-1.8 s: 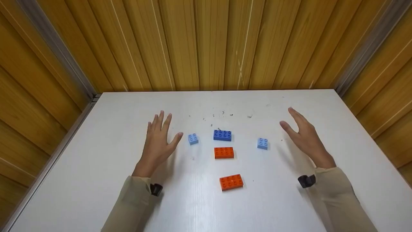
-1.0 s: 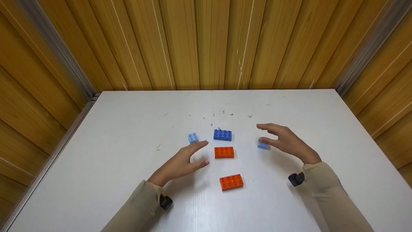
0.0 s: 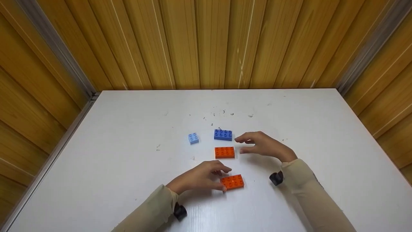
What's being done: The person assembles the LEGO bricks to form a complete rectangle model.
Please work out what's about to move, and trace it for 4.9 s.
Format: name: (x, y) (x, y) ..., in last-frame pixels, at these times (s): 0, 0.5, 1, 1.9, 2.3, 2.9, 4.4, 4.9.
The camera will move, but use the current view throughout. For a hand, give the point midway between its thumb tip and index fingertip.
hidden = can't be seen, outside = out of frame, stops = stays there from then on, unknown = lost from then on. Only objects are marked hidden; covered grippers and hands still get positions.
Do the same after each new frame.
orange 2x4 LEGO brick: (232, 182) (232, 182) (232, 182) (231, 181) (227, 178) (223, 176) (219, 167) (219, 165)
orange 2x4 LEGO brick: (225, 152) (225, 152) (225, 152) (226, 153) (228, 153) (231, 154) (239, 159) (241, 161)
left hand: (232, 183) (232, 185) (232, 185) (230, 184) (227, 182) (223, 178) (219, 169) (219, 167)
right hand: (240, 149) (235, 154) (232, 155) (234, 156) (236, 156) (239, 157) (249, 163) (250, 166)

